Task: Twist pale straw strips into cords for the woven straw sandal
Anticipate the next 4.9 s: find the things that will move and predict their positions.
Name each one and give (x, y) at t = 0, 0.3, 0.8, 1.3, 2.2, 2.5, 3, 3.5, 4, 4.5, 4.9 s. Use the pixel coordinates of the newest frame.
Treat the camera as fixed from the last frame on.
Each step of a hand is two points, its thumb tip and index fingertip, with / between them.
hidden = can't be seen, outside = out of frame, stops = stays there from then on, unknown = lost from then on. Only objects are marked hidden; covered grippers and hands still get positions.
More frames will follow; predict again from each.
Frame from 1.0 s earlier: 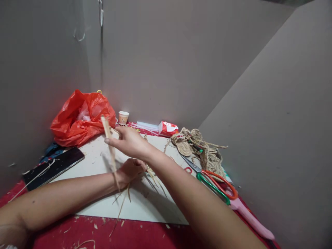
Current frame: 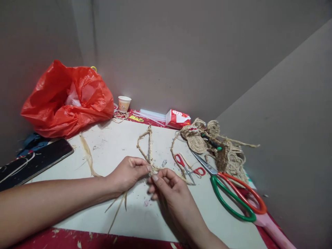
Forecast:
left hand: (154, 168)/(152, 176) (154, 168)/(150, 176) (157, 171)/(152, 176) (157, 171)/(153, 175) (156, 175)/(154, 182) (155, 174)/(154, 179) (154, 172)/(152, 178) (154, 174)/(153, 182) (145, 177)/(148, 187) (136, 203)/(143, 200) (151, 171)/(154, 169)
right hand: (153, 174)/(157, 181) (155, 172)/(156, 180) (156, 174)/(157, 184) (163, 176)/(156, 162) (152, 182)/(152, 195) (151, 188)/(147, 187) (168, 172)/(162, 169) (151, 171)/(154, 188) (150, 171)/(152, 187) (152, 171)/(154, 185) (154, 170)/(156, 184)

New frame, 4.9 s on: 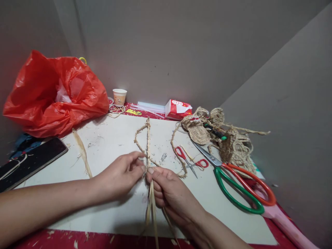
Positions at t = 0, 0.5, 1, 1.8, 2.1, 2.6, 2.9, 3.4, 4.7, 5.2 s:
left hand: (146, 167)/(150, 165) (147, 173)/(148, 183) (150, 172)/(144, 179) (155, 173)/(147, 179) (158, 172)/(149, 181) (152, 172)/(148, 183) (144, 181)/(141, 186) (146, 213)/(143, 217) (148, 177)/(144, 182) (154, 175)/(146, 185)
right hand: (149, 167)/(153, 181) (148, 171)/(151, 184) (152, 174)/(159, 187) (144, 225)/(147, 233) (154, 166)/(152, 175) (149, 169)/(161, 186) (148, 168)/(157, 188) (149, 169)/(152, 183) (154, 178)/(159, 191) (150, 190)/(147, 197)

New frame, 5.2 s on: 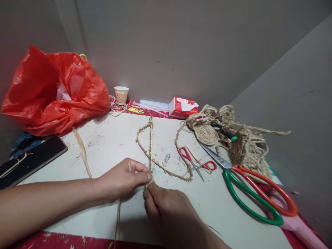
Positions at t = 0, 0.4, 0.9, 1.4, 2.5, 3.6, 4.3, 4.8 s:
braided straw cord: (151, 157) (151, 157) (150, 158) (150, 157) (150, 157) (149, 157) (148, 156) (141, 161)
left hand: (156, 178)/(147, 189) (157, 176)/(147, 185) (160, 177)/(154, 189) (147, 180)/(141, 191) (149, 178)/(149, 167) (151, 176)/(147, 181) (149, 178)/(148, 180) (140, 188)/(141, 188)
right hand: (151, 193)/(148, 201) (153, 190)/(163, 211) (148, 172)/(158, 190) (149, 177)/(157, 192) (146, 175)/(150, 191) (151, 182)/(147, 195) (163, 173)/(168, 185) (121, 149)/(124, 150)

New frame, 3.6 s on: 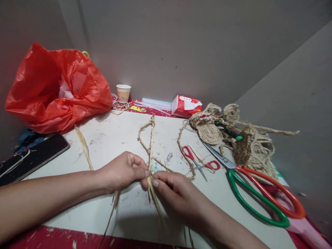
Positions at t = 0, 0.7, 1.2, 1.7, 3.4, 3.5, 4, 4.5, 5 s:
braided straw cord: (151, 156) (150, 155) (143, 159) (141, 159) (141, 160) (142, 159) (144, 155) (148, 156) (148, 155)
wide pale straw strip: (85, 147) (85, 147) (85, 147) (88, 154) (157, 161) (165, 195) (141, 209) (146, 186) (143, 202)
left hand: (153, 175)/(149, 179) (151, 176)/(150, 179) (142, 186)/(143, 186) (150, 182)/(154, 176) (150, 182)/(145, 182) (145, 180)/(145, 182) (147, 172)/(143, 176) (152, 171)/(145, 178) (151, 170)/(144, 176)
right hand: (153, 180)/(149, 193) (166, 172)/(170, 184) (123, 146)/(126, 148) (77, 136)/(79, 136) (148, 148)/(160, 155) (156, 191)/(166, 194) (134, 198)/(142, 206) (138, 189)/(145, 203) (152, 183)/(159, 193)

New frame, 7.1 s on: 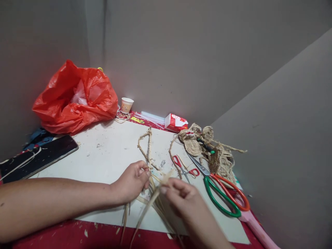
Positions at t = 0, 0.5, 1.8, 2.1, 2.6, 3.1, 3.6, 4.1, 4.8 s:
braided straw cord: (148, 160) (150, 160) (151, 160) (154, 159) (155, 159) (156, 160) (157, 159) (159, 160) (161, 161)
left hand: (154, 171)/(149, 177) (153, 172)/(150, 178) (155, 173)/(151, 178) (157, 171)/(152, 178) (158, 171)/(154, 178) (160, 172)/(154, 178) (162, 172)/(155, 178) (164, 172)/(156, 179) (163, 174)/(157, 176)
right hand: (162, 187)/(167, 196) (196, 141)/(191, 145) (174, 168)/(170, 167) (169, 178)/(169, 177) (161, 181)/(164, 185) (158, 179)/(154, 186) (158, 178)/(156, 187) (161, 177)/(164, 190) (163, 179)/(174, 190)

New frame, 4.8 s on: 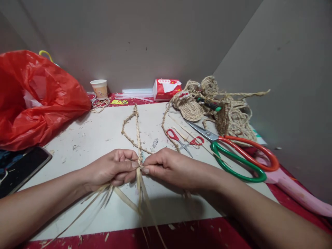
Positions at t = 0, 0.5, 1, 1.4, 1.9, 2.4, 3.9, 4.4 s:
braided straw cord: (139, 147) (141, 149) (137, 148) (133, 147) (135, 148) (130, 148) (135, 151) (134, 150)
left hand: (142, 164)/(136, 169) (145, 166)/(141, 166) (142, 165)/(137, 173) (137, 165)/(134, 173) (139, 165)/(134, 171) (136, 162)/(132, 167) (131, 173)/(128, 182) (124, 192)/(131, 188)
right hand: (145, 170)/(160, 180) (158, 174)/(156, 181) (145, 168)/(152, 180) (138, 172)/(147, 187) (139, 178)/(139, 185) (142, 160)/(142, 163) (133, 166)/(145, 186) (131, 170)/(144, 189)

